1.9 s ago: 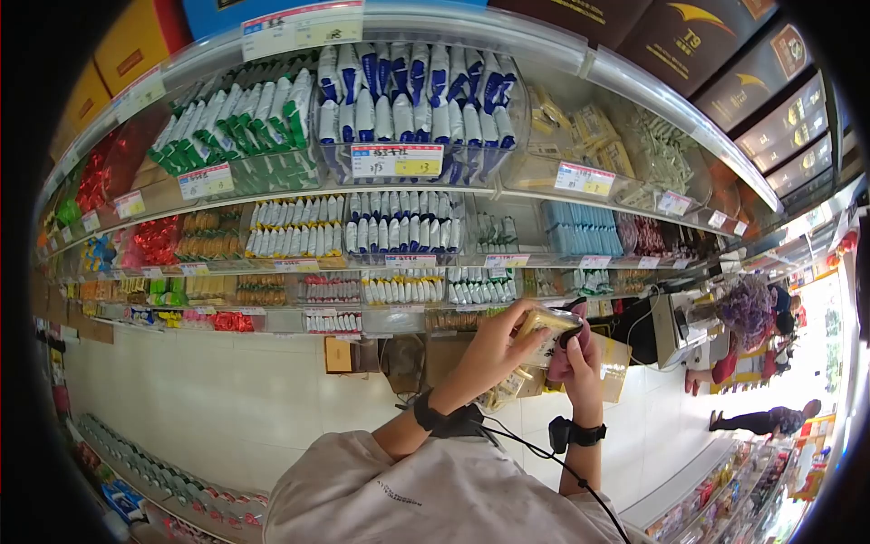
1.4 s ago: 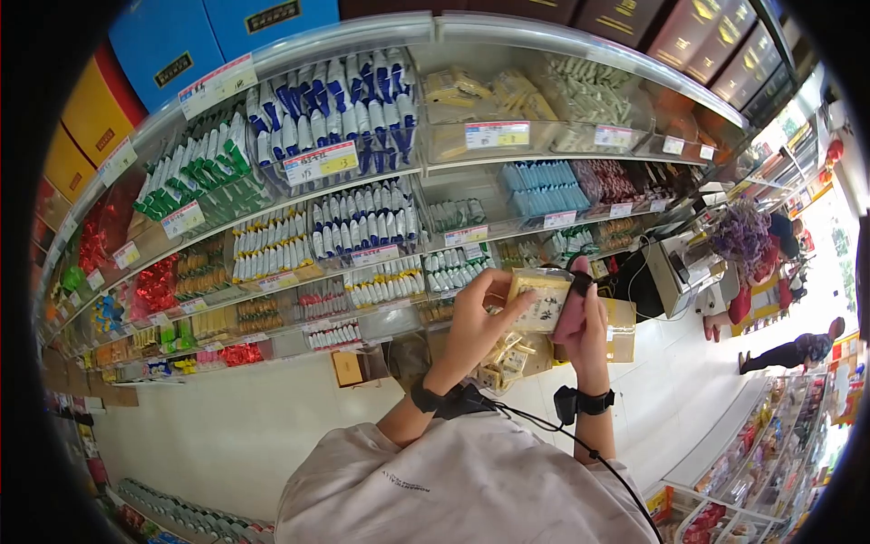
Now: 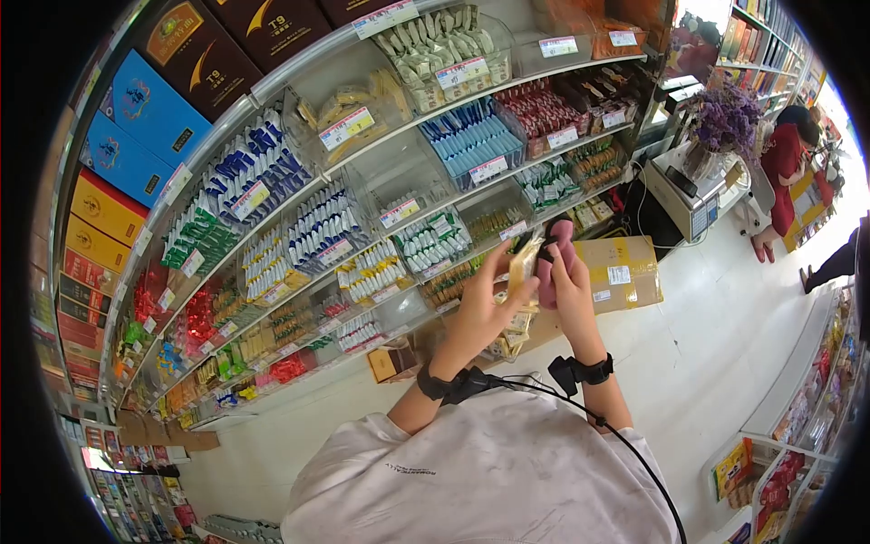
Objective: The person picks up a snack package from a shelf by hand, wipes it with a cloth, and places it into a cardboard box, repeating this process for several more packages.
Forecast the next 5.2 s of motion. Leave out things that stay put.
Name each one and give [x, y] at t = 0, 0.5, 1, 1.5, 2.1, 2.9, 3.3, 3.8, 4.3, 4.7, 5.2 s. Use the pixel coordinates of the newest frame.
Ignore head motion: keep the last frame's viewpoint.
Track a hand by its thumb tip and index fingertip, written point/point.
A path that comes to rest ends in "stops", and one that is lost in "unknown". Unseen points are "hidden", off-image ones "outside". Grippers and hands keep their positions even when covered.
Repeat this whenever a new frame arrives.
pink and black cloth: [553, 264] [547, 273] [517, 279] [461, 278] [426, 270] [471, 248] [547, 281] [537, 312] [541, 316] [542, 322] [547, 301]
pale yellow snack package: [525, 265] [506, 271] [483, 263] [429, 254] [395, 259] [432, 237] [536, 258] [525, 299] stops
left hand: [529, 277]/[519, 247] [501, 275]/[501, 259] [471, 260]/[463, 240] [434, 244]/[457, 245] [382, 246]/[401, 257] [404, 231]/[417, 230] [396, 238]/[410, 237] [397, 265]/[405, 269] [399, 265]/[406, 271] [393, 240]/[403, 245] [356, 167]/[367, 165]
right hand: [550, 249]/[537, 254] [536, 259]/[533, 241] [508, 270]/[505, 254] [461, 293]/[456, 263] [416, 260]/[421, 265] [458, 237]/[466, 239] [547, 260]/[554, 266] [536, 296]/[537, 302] [537, 303]/[538, 309] [549, 301]/[546, 310] [552, 284]/[552, 291]

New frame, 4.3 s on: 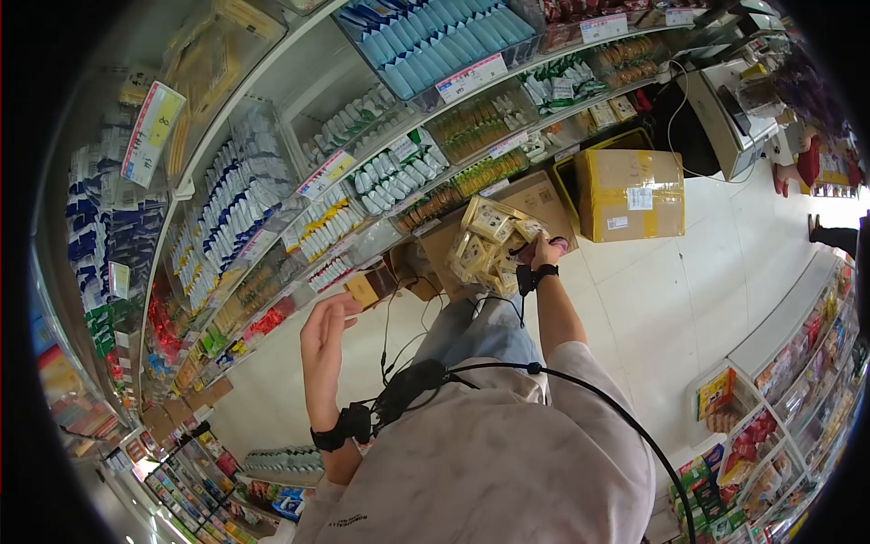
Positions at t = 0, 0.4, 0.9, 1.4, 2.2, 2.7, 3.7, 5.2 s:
pink and black cloth: [544, 249] [546, 267] [557, 258] [555, 255] [596, 258] [505, 275] [447, 370] [450, 384]
pale yellow snack package: hidden hidden hidden [114, 63] hidden [250, 448] [325, 434] [361, 423]
left hand: [336, 305]/[351, 298] [312, 299]/[331, 287] [172, 262]/[191, 237] [157, 13]/[171, 10] unknown
right hand: [538, 232]/[539, 240] [557, 242]/[551, 250] [565, 237]/[565, 246] [568, 235]/[576, 245] [621, 240]/[615, 235] [557, 279]/[523, 206] [440, 346]/[428, 313] [424, 362]/[410, 312]

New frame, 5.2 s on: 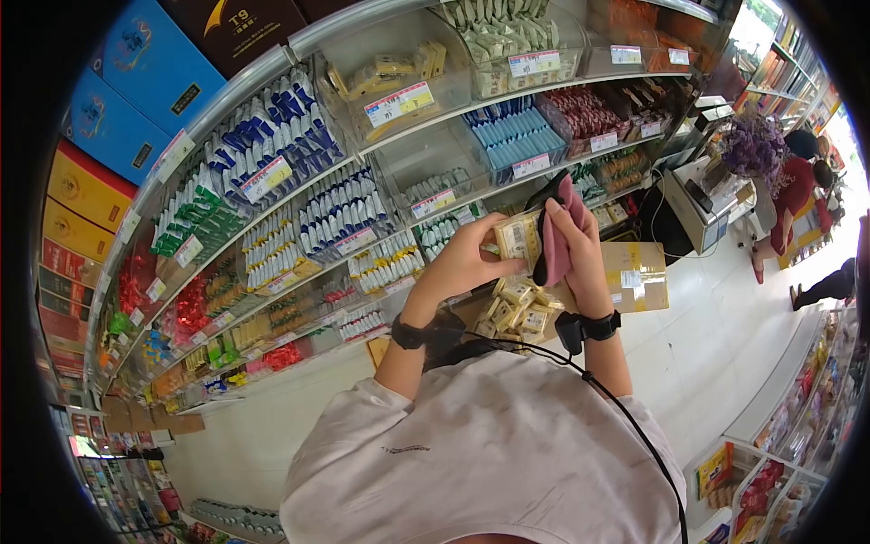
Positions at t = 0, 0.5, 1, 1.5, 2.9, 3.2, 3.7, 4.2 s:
pink and black cloth: [557, 231] [548, 229] [534, 244] [536, 245] [563, 230] [561, 248] [560, 293] [520, 333]
pale yellow snack package: [519, 239] [511, 208] [514, 202] [515, 202] [527, 220] [528, 232] [544, 273] [528, 313]
left hand: [523, 264]/[518, 225] [519, 238]/[511, 199] [505, 212]/[491, 180] [501, 212]/[490, 180] [524, 225]/[522, 218] [524, 229]/[521, 231] [492, 239]/[496, 232] [444, 251]/[452, 250]
right hand: [555, 203]/[547, 194] [550, 207]/[542, 212] [524, 232]/[524, 209] [533, 233]/[532, 219] [550, 224]/[554, 222] [554, 240]/[552, 233] [559, 280]/[559, 279] [511, 335]/[521, 335]

